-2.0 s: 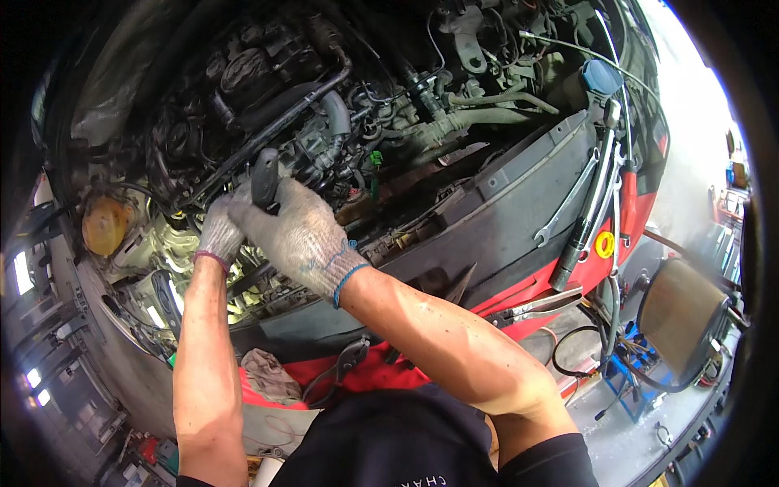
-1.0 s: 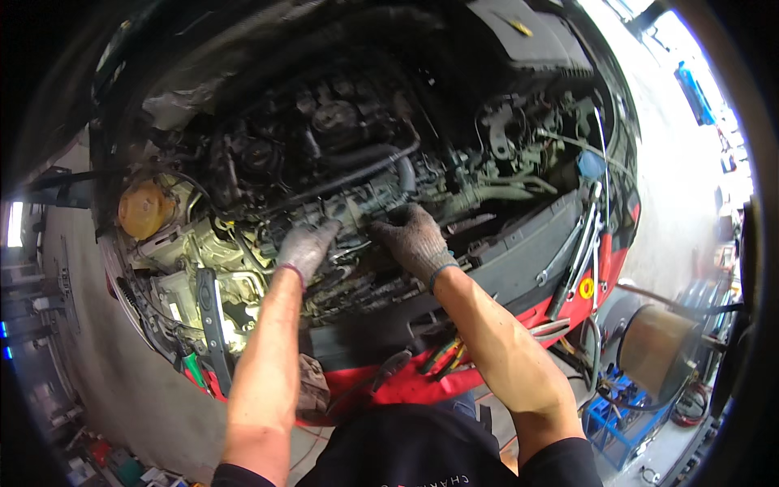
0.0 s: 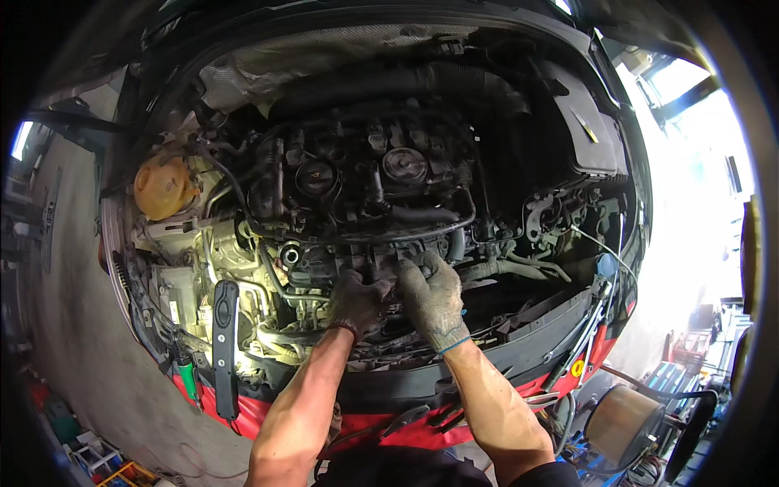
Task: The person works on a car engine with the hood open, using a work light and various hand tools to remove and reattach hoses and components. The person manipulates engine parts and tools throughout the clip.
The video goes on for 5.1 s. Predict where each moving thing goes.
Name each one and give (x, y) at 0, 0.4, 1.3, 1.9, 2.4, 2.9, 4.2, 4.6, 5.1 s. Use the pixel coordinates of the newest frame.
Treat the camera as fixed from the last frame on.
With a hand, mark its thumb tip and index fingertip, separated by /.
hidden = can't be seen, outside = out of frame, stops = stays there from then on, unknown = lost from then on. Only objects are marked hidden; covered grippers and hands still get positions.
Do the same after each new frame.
small ratchet with black handle: hidden hidden hidden hidden (489, 282) (488, 277) (478, 256) (441, 248) (388, 268)
left hand: (382, 286)/(377, 281) (382, 277)/(365, 272) (428, 289)/(406, 291) (441, 269)/(416, 277) (442, 267)/(422, 274) (445, 266)/(423, 272) (439, 263)/(423, 272) (430, 268)/(423, 268) (365, 266)/(380, 254)
right hand: (402, 263)/(406, 270) (403, 265)/(410, 270) (484, 292)/(471, 302) (445, 290)/(435, 293) (446, 301)/(442, 289) (440, 302)/(440, 281) (443, 282)/(445, 279) (426, 290)/(442, 275) (412, 288)/(435, 270)

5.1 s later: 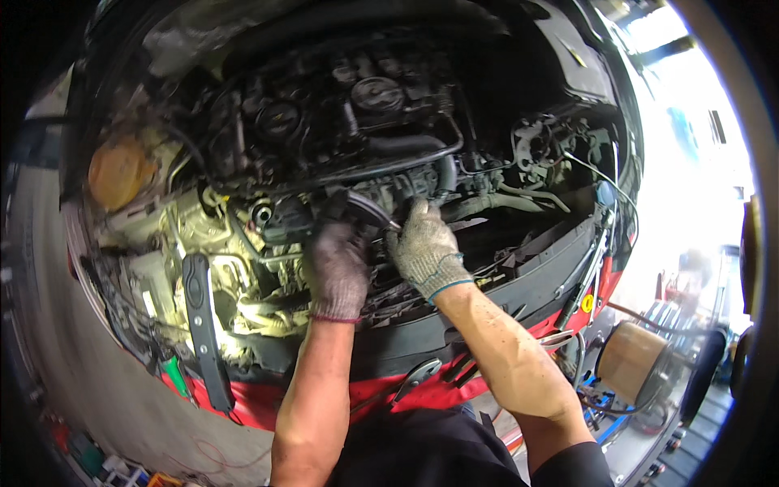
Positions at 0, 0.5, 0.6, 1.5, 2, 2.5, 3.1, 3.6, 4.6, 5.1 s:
small ratchet with black handle: (369, 208) (372, 223) (373, 226) (381, 257) (444, 205) (432, 198) (427, 214) (427, 204) (434, 181) (461, 152)
long-shaft driver with dark handle: hidden hidden hidden (461, 247) (465, 213) (468, 188) (457, 194) (443, 197) hidden hidden
left hand: (342, 208)/(357, 193) (439, 167)/(435, 183) (451, 176)/(445, 189) (333, 209)/(325, 211) (404, 185)/(394, 189) (411, 211)/(402, 199) (421, 204)/(408, 193) (423, 182)/(416, 188) (457, 177)/(434, 174) (305, 375)/(290, 367)
right hand: (399, 229)/(422, 206) (369, 227)/(386, 213) (366, 228)/(375, 213) (466, 271)/(464, 266) (475, 220)/(481, 204) (452, 213)/(466, 188) (452, 219)/(462, 195) (448, 220)/(456, 204) (441, 203)/(443, 206) (477, 186)/(468, 193)

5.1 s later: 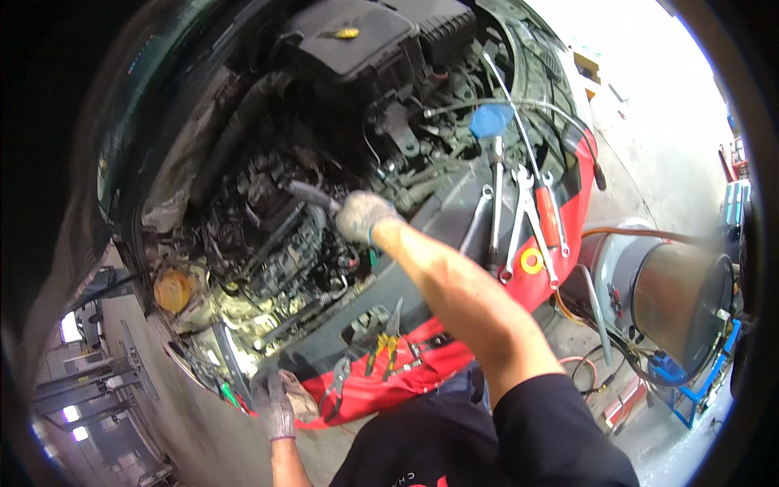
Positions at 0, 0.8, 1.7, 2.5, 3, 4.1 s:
small ratchet with black handle: (314, 196) (365, 156) (439, 412) hidden hidden hidden
long-shaft driver with dark handle: hidden hidden (369, 435) (312, 440) (309, 360) hidden
left hand: (272, 375)/(270, 373) (358, 400)/(356, 401) (333, 427)/(354, 414) (275, 425)/(293, 414) (285, 351)/(299, 349) (306, 315)/(314, 315)
right hand: (338, 213)/(350, 216) (398, 188)/(402, 185) (412, 445)/(401, 440) (353, 464)/(347, 440) (324, 398)/(342, 375) (368, 314)/(368, 296)

